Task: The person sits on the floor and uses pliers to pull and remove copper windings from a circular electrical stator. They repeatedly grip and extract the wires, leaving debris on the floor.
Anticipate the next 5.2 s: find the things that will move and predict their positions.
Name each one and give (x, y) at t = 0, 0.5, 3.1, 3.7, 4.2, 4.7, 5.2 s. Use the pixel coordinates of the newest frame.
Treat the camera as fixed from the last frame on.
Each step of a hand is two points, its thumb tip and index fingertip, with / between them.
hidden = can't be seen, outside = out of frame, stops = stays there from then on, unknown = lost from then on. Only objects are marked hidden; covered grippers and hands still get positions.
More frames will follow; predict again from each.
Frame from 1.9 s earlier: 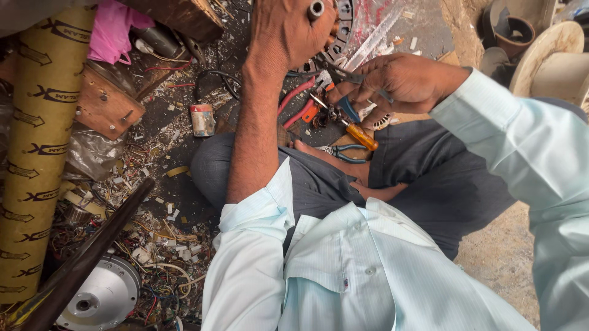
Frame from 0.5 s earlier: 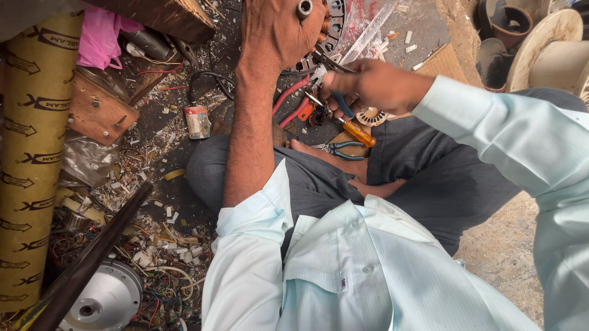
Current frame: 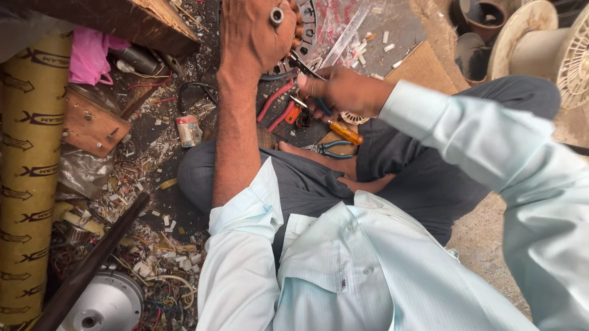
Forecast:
blue-handled cutting pliers: (309, 75) (311, 75) (324, 116) (324, 156) (339, 134) (340, 105) (320, 72)
left hand: (282, 5)/(280, 13) (293, 5)/(290, 12) (298, 12)/(292, 16) (292, 13)/(286, 12) unknown
right hand: (300, 76)/(304, 100) (287, 88)/(300, 90) (322, 136)/(333, 130) (324, 170)/(330, 161) (348, 150)/(334, 144) (357, 122)/(342, 136) (332, 74)/(320, 90)

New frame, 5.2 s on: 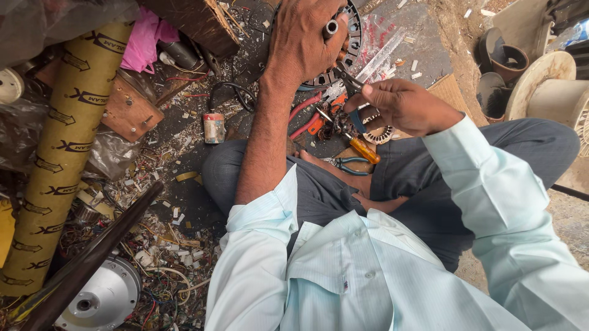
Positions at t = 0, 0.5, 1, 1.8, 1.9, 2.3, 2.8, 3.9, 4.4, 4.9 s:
blue-handled cutting pliers: (353, 88) (343, 94) (364, 150) (366, 145) (365, 154) (364, 141) (385, 117) (348, 84) (347, 90) (339, 85)
left hand: (343, 18)/(341, 8) (340, 18)/(335, 11) (337, 18)/(332, 15) (333, 26)/(336, 14) (331, 23)/(335, 13) (316, 23)/(320, 8) (335, 30)/(338, 15) (332, 25)/(327, 43) (333, 34)/(327, 37) (322, 30)/(324, 18)
right hand: (366, 91)/(351, 106) (352, 101)/(329, 98) (354, 154)/(348, 153) (362, 149)/(358, 153) (359, 159)/(356, 151) (363, 143)/(364, 147) (375, 136)/(366, 125) (362, 74)/(350, 90) (338, 115)/(340, 114) (328, 102)/(339, 104)

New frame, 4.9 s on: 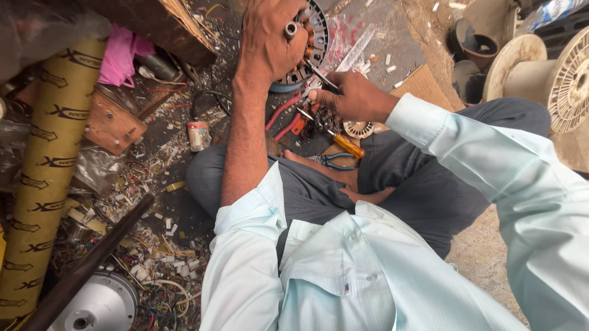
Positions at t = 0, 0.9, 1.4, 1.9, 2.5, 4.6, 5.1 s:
blue-handled cutting pliers: (321, 78) (329, 76) (332, 82) (337, 77) (325, 74) (323, 83) (353, 127)
left hand: (298, 25)/(299, 13) (306, 19)/(302, 19) (299, 16)/(301, 15) (303, 19)/(303, 26) (309, 21)/(304, 24) (304, 17)/(301, 28) (307, 23)/(304, 19)
right hand: (312, 96)/(323, 98) (316, 98)/(330, 103) (325, 97)/(336, 93) (342, 95)/(349, 90) (340, 66)/(350, 83) (300, 95)/(319, 99) (346, 144)/(358, 149)

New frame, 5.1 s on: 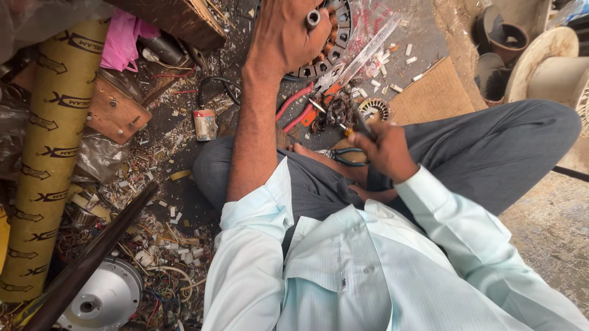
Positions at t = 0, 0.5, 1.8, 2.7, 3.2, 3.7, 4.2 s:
blue-handled cutting pliers: (362, 122) (351, 148) (361, 64) (356, 68) (357, 69) (335, 75) (364, 75)
left hand: (322, 10)/(320, 5) (323, 9)/(315, 7) (326, 10)/outside (321, 11)/(315, 9) (321, 9)/(314, 9) unknown
right hand: (353, 139)/(365, 144) (346, 161)/(344, 155) (372, 81)/(357, 84) (357, 55)/(347, 76) (350, 55)/(349, 80) (318, 82)/(333, 78) (359, 94)/(365, 97)

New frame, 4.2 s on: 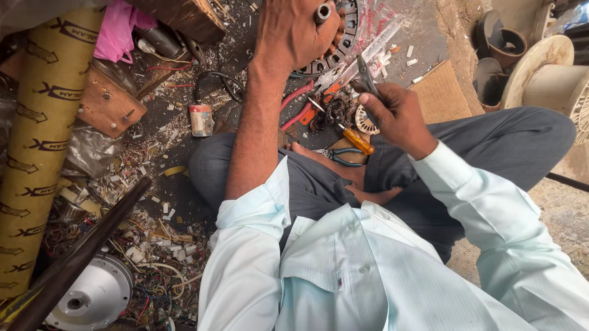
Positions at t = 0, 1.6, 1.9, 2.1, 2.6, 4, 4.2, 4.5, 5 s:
blue-handled cutting pliers: (367, 80) (352, 62) (355, 72) (373, 65) (370, 78) (357, 69) (352, 64) (361, 61) (347, 69)
right hand: (362, 98)/(367, 101) (333, 84)/(353, 91) (345, 83)/(363, 81) (369, 79)/(389, 81) (383, 117)/(375, 109) (363, 76)/(354, 89) (347, 64)/(352, 92) (343, 53)/(356, 79) (338, 74)/(351, 91)

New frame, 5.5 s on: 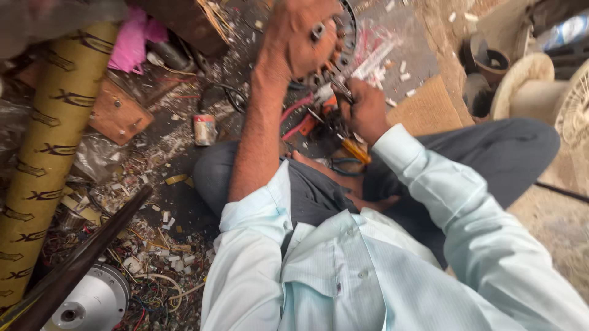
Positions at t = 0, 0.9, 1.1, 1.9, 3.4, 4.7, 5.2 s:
blue-handled cutting pliers: (342, 90) (372, 146) (419, 216) hidden (354, 144) (401, 130) (346, 86)
large round stator with copper windings and shaft: (315, 40) (318, 29) (332, 29) (321, 29) (315, 36) stops
left hand: (329, 23)/(337, 10) (333, 16)/outside (330, 17)/outside (321, 14)/outside (325, 22)/outside (325, 23)/(333, 1) (330, 24)/(334, 1)
right hand: (335, 89)/(350, 98) (358, 181)/(351, 175) (426, 284)/(397, 240) outside/(521, 284) (360, 148)/(353, 143) (393, 154)/(372, 140) (373, 116)/(350, 105)

